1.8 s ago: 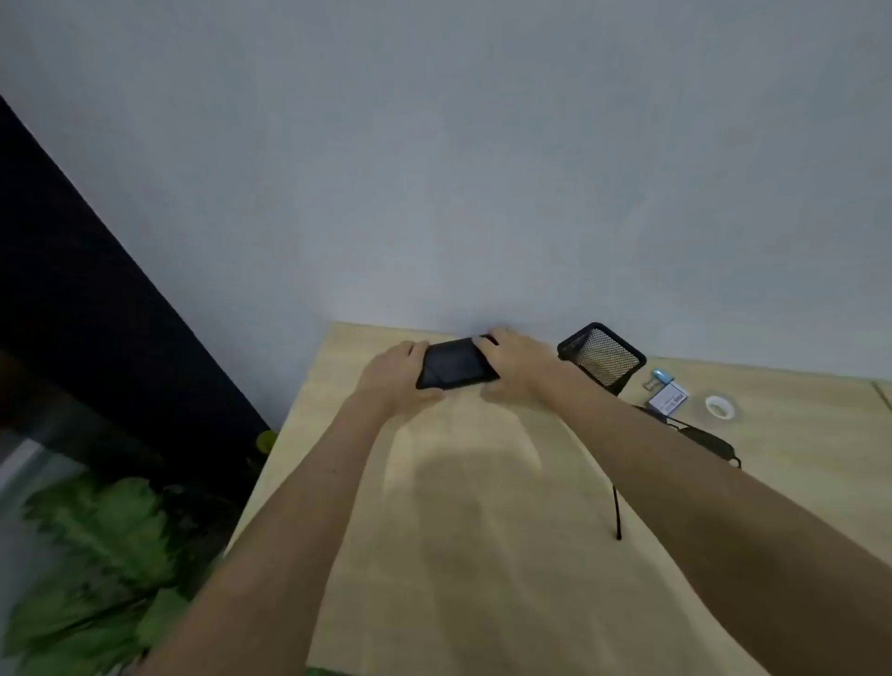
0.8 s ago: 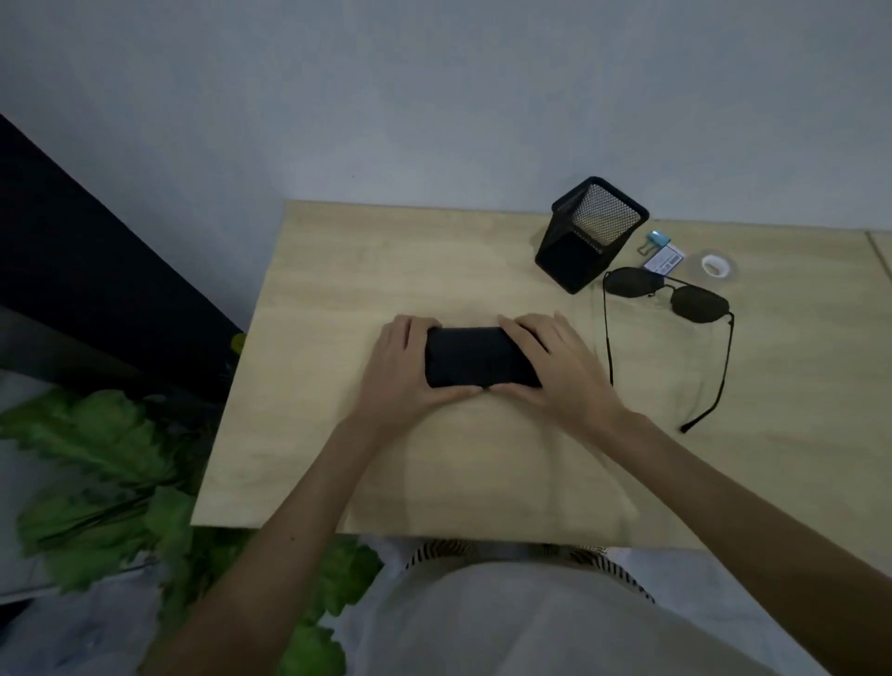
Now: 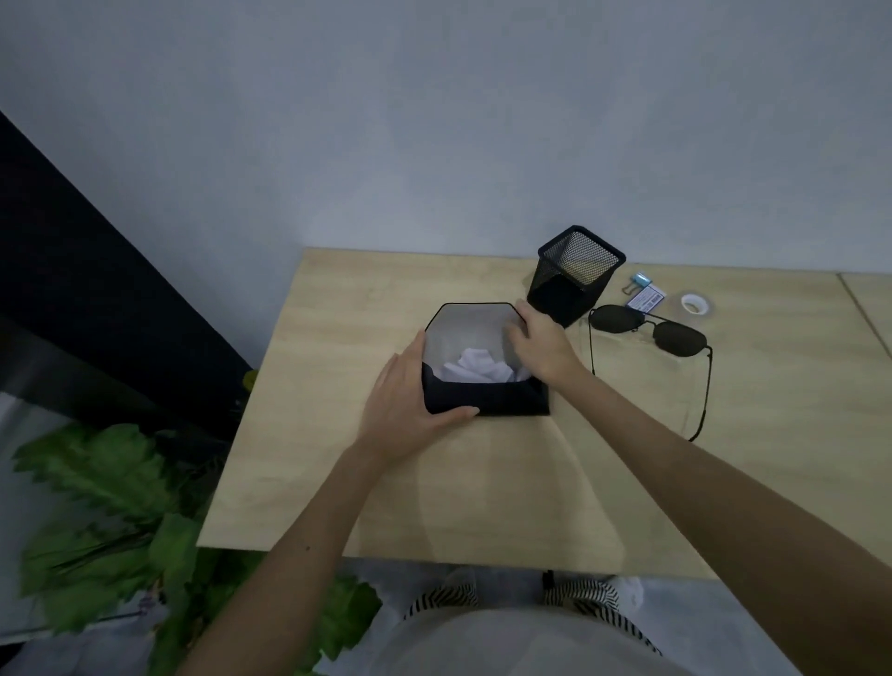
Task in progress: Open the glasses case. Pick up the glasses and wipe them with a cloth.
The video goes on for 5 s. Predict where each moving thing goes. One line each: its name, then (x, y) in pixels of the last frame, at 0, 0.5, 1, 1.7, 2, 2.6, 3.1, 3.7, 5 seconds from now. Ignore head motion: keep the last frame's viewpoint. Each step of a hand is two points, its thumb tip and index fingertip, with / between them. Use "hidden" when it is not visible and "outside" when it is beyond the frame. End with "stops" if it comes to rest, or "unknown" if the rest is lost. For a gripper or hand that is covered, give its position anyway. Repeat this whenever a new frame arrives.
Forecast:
dark sunglasses: (648, 325) (648, 325) (649, 328) (487, 304) (455, 264) (446, 251) (469, 279) (501, 331) (576, 404)
white cleaning cloth: (478, 367) (478, 367) (478, 367) (478, 367) (478, 367) (515, 326) (610, 272) (596, 252) (550, 361)
left hand: (479, 404)/(424, 322) (586, 350)/(610, 301) (581, 331)/(622, 317) (448, 221)/(444, 243) (424, 161)/(410, 182) (400, 167)/(394, 187) (427, 189)/(421, 208) (466, 231)/(464, 254) (506, 235)/(514, 255)
right hand: (514, 324)/(507, 316) (712, 387)/(687, 355) (724, 387)/(708, 360) (575, 298)/(561, 297) (506, 338)/(503, 339) (547, 294)/(545, 305) (610, 218)/(625, 229) (563, 169)/(581, 188) (548, 312)/(553, 323)

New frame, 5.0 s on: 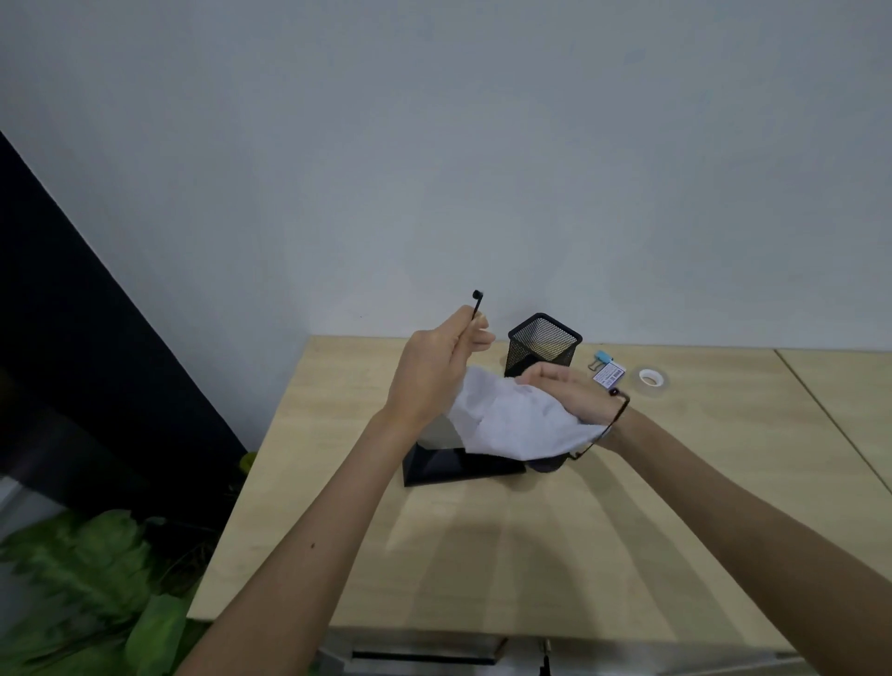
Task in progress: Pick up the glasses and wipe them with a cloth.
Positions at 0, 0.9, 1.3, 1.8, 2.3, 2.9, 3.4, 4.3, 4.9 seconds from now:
dark sunglasses: (541, 460) (528, 452) (530, 451) (521, 434) (566, 414) (527, 410) (514, 389) (520, 378) (514, 384)
white cleaning cloth: (513, 420) (499, 412) (504, 412) (494, 397) (504, 401) (518, 429) (509, 408) (525, 404) (513, 411)
left hand: (472, 319)/(480, 335) (465, 301)/(473, 319) (468, 300)/(478, 317) (460, 295)/(465, 314) (464, 286)/(470, 307) (501, 377)/(519, 379) (487, 365)/(474, 387) (499, 356)/(486, 404) (482, 367)/(502, 397)
right hand: (515, 383)/(519, 391) (506, 389)/(508, 382) (495, 385)/(497, 382) (499, 383)/(507, 386) (503, 358)/(497, 355) (512, 404)/(497, 413) (539, 401)/(539, 417) (563, 345)/(550, 390) (538, 349)/(577, 386)

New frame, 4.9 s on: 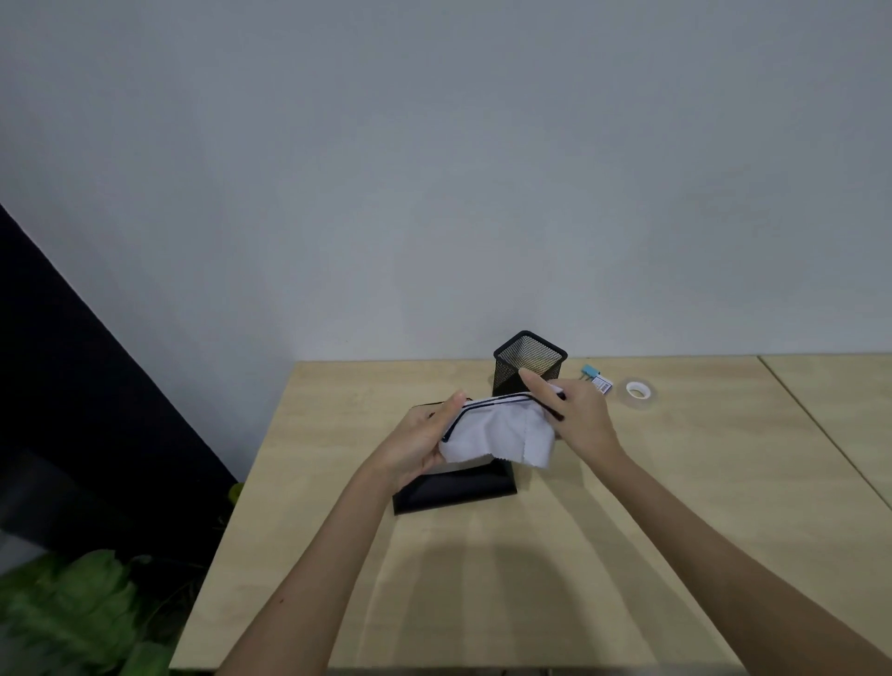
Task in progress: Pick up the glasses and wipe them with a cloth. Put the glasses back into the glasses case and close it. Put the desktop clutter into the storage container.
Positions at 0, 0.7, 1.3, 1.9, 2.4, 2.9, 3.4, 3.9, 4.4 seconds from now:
black glasses case: (454, 484) (454, 484) (447, 472) (440, 478) (447, 466) (418, 374) (429, 373) stops
dark sunglasses: (499, 406) (451, 442) (448, 470) hidden hidden hidden hidden hidden hidden
white cleaning cloth: (499, 433) (450, 450) (447, 462) hidden hidden hidden hidden hidden hidden
clear tape roll: (638, 392) (638, 392) (638, 392) (638, 392) (638, 392) (638, 392) (638, 392) (638, 392) (637, 412)
left hand: (466, 390)/(489, 419) (432, 438)/(417, 440) (437, 503)/(413, 447) (435, 513)/(382, 437) (433, 494)/(421, 445) (401, 391)/(395, 356) (466, 442)/(464, 417) (604, 420)/(595, 388) (600, 403)/(595, 388)
right hand: (521, 370)/(562, 406) (471, 448)/(485, 432) (471, 483)/(473, 440) (490, 482)/(475, 472) (468, 490)/(457, 435) (446, 387)/(440, 354) (548, 488)/(539, 456) (630, 418)/(637, 384) (632, 425)/(638, 397)

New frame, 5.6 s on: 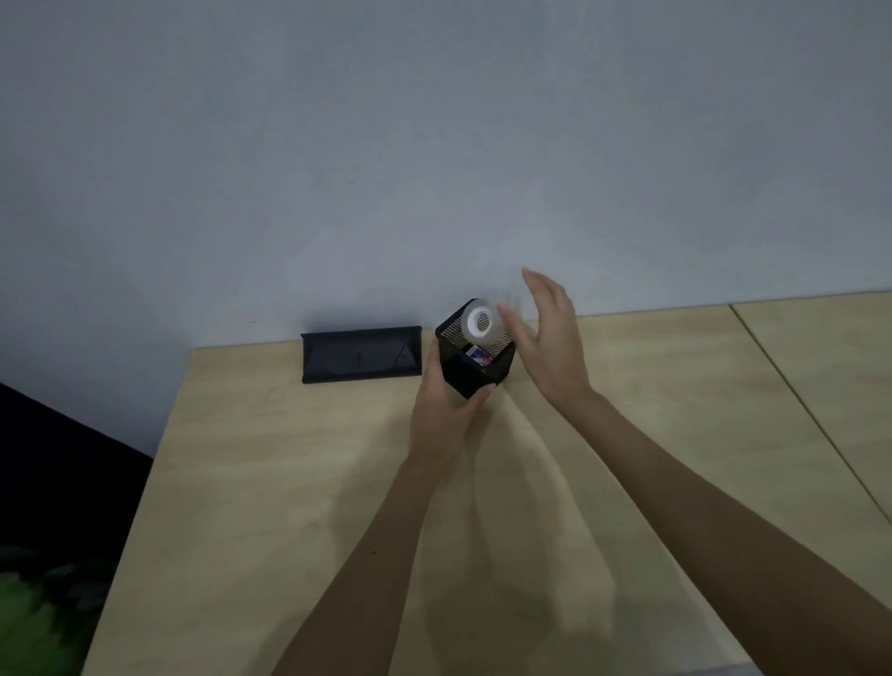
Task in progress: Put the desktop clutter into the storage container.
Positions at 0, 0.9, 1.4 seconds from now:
clear tape roll: (481, 322) (465, 362) (465, 362)
left hand: (494, 381)/(442, 323) (485, 391)/(461, 340) (490, 375)/(439, 330)
right hand: (504, 304)/(524, 270) (516, 316)/(523, 290) (507, 431)/(528, 388)

